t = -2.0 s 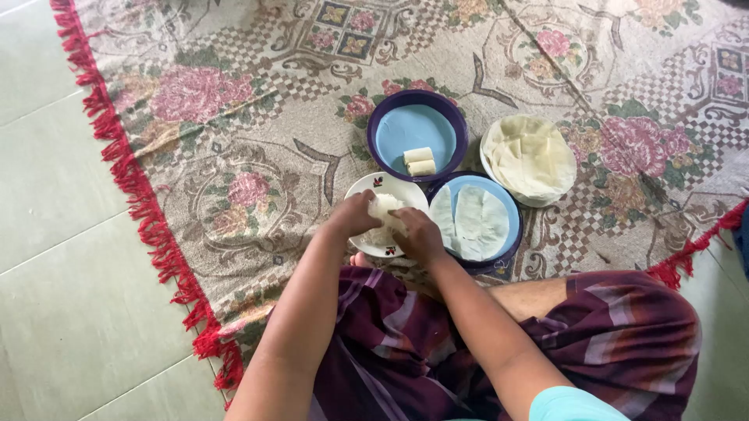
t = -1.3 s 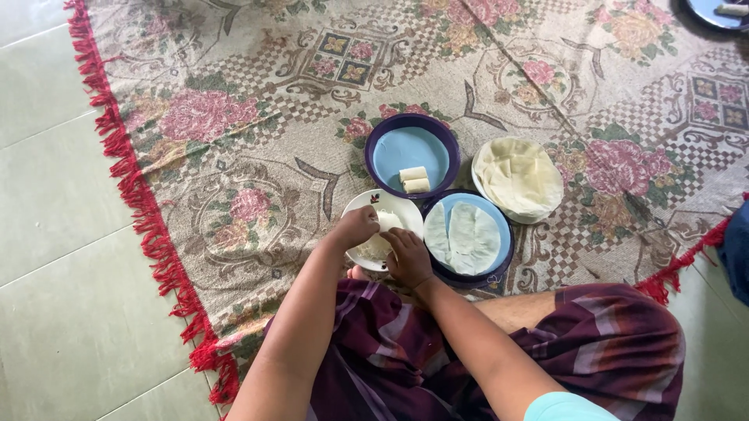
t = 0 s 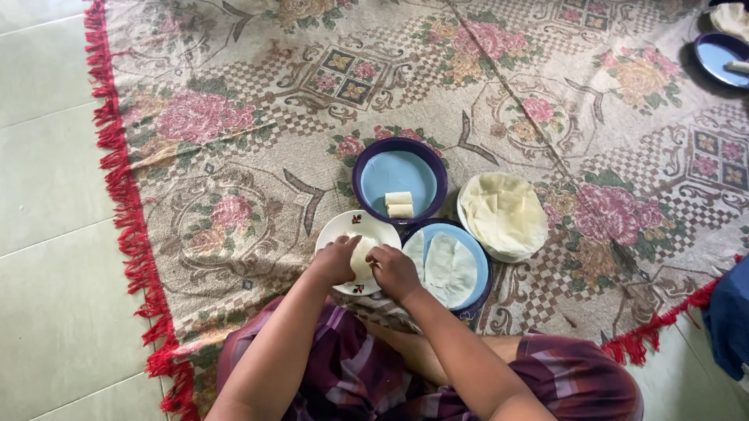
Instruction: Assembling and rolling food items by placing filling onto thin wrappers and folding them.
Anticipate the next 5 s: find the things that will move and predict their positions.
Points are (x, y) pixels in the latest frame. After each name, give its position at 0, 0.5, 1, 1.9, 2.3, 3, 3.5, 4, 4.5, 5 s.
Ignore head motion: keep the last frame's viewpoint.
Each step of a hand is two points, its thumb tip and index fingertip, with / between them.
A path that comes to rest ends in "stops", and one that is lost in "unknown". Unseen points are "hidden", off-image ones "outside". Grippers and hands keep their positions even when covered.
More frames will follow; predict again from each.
left hand: (354, 279)/(361, 239) (353, 272)/(356, 247) (350, 261)/(351, 244) (350, 261)/(352, 244) (351, 260)/(353, 242) (354, 258)/(359, 237) (370, 255)/(352, 242) (360, 254)/(355, 243) (358, 257)/(372, 235) (358, 269)/(358, 236)
right hand: (370, 265)/(370, 262) (378, 259)/(368, 255) (382, 257)/(367, 253) (379, 259)/(376, 259) (368, 259)/(372, 257) (382, 258)/(375, 254) (375, 265)/(367, 253) (375, 268)/(367, 237) (367, 265)/(376, 240) (381, 252)/(377, 236)

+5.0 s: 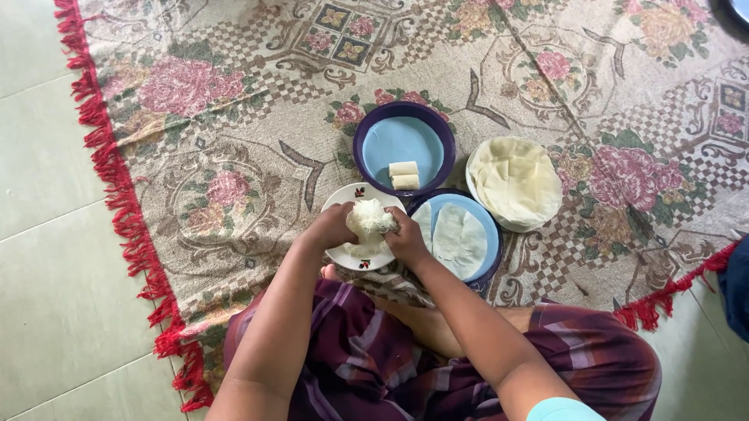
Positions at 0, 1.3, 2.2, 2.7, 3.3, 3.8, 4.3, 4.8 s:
left hand: (360, 246)/(358, 211) (340, 220)/(351, 210) (350, 220)/(366, 207) (349, 229)/(355, 204) (364, 245)/(364, 204) (356, 226)/(358, 216) (352, 228)/(366, 208) (356, 233)/(377, 196)
right hand: (383, 228)/(379, 212) (374, 234)/(380, 214) (360, 242)/(371, 201) (382, 220)/(379, 212) (386, 219)/(382, 202) (387, 224)/(380, 202) (375, 247)/(374, 205) (372, 232)/(381, 214)

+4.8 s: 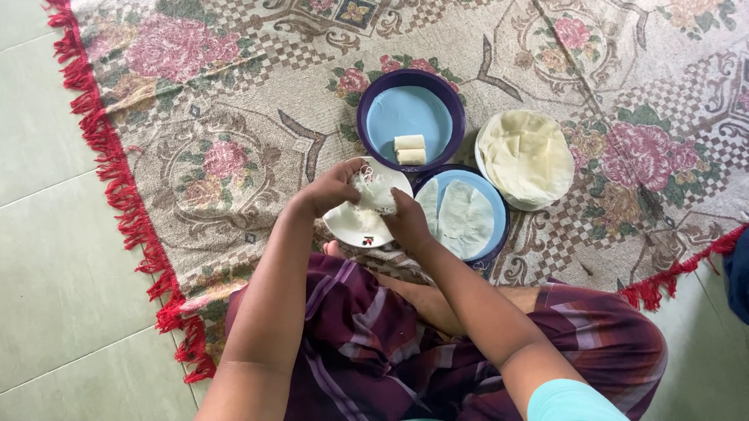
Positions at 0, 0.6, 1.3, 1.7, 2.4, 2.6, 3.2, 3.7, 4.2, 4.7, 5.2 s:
left hand: (359, 211)/(381, 172) (370, 223)/(370, 180) (364, 229)/(361, 195) (359, 215)/(354, 194) (360, 207)/(376, 188) (360, 207)/(386, 186) (383, 212)/(370, 177) (362, 209)/(361, 177) (357, 199)/(360, 185) (356, 201)/(370, 177) (370, 217)/(369, 179)
right hand: (374, 209)/(384, 190) (393, 193)/(396, 172) (380, 205)/(379, 183) (377, 213)/(379, 187) (359, 228)/(383, 181) (372, 225)/(382, 196) (356, 221)/(371, 189) (370, 216)/(386, 181) (376, 219)/(384, 183) (383, 203)/(381, 194) (387, 194)/(382, 180)

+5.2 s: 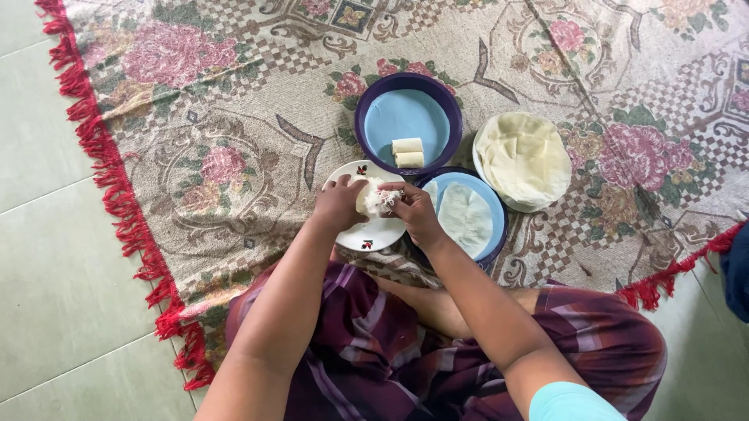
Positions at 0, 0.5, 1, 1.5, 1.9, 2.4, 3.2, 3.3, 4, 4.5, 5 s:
left hand: (368, 221)/(367, 183) (364, 199)/(361, 190) (356, 216)/(362, 186) (366, 194)/(366, 194) (372, 192)/(377, 190) (366, 219)/(370, 183) (375, 200)/(374, 195) (368, 196)/(367, 194) (368, 208)/(372, 193) (372, 192)/(381, 179) (359, 219)/(363, 191)
right hand: (385, 199)/(380, 184) (387, 218)/(380, 179) (378, 217)/(378, 200) (376, 227)/(378, 184) (373, 214)/(378, 202) (385, 202)/(376, 195) (370, 226)/(378, 202) (381, 212)/(384, 212) (392, 192)/(389, 184) (379, 214)/(382, 183) (382, 209)/(380, 195)

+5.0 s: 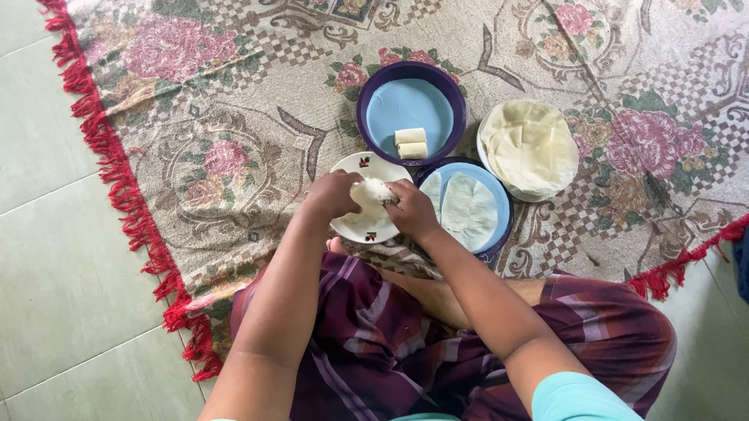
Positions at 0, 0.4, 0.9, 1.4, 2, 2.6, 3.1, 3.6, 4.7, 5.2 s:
clump of white vermicelli noodles: (372, 195) (375, 187) (370, 196) (373, 200) (376, 196) (376, 193) (378, 188) (380, 182) (375, 188) (378, 181)
left hand: (360, 212)/(365, 184) (380, 200)/(376, 191) (359, 206)/(369, 176) (363, 207)/(364, 191) (376, 190)/(369, 188) (367, 194)/(361, 184) (373, 187)/(381, 178) (374, 189)/(374, 176) (367, 195)/(369, 181) (365, 193)/(382, 169)

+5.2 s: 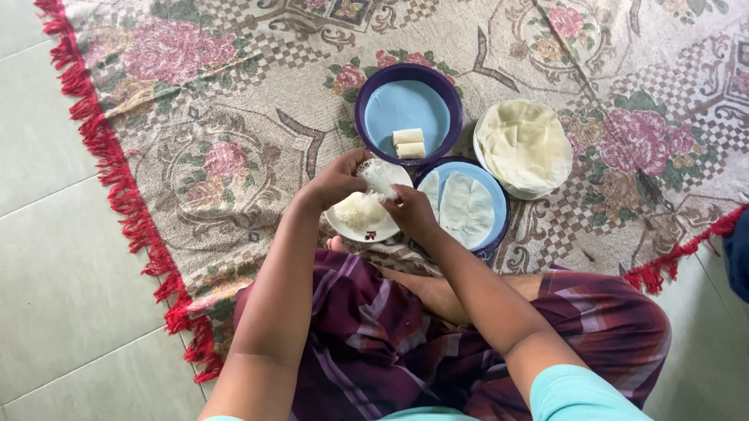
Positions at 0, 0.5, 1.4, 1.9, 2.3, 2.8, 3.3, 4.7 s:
clump of white vermicelli noodles: (376, 182) (382, 187) (372, 204) (367, 202) (364, 208) (362, 211) (370, 211) (384, 218)
left hand: (363, 194)/(380, 170) (364, 194)/(359, 190) (365, 193)/(364, 189) (361, 189)/(360, 189) (354, 195)/(359, 189) (363, 196)/(367, 185) (367, 201)/(368, 176) (401, 203)/(402, 193)
right hand: (382, 201)/(386, 186) (398, 187)/(393, 180) (376, 209)/(393, 179) (381, 192)/(384, 186) (385, 213)/(380, 191) (365, 204)/(369, 194) (377, 188)/(377, 183) (428, 198)/(428, 193)

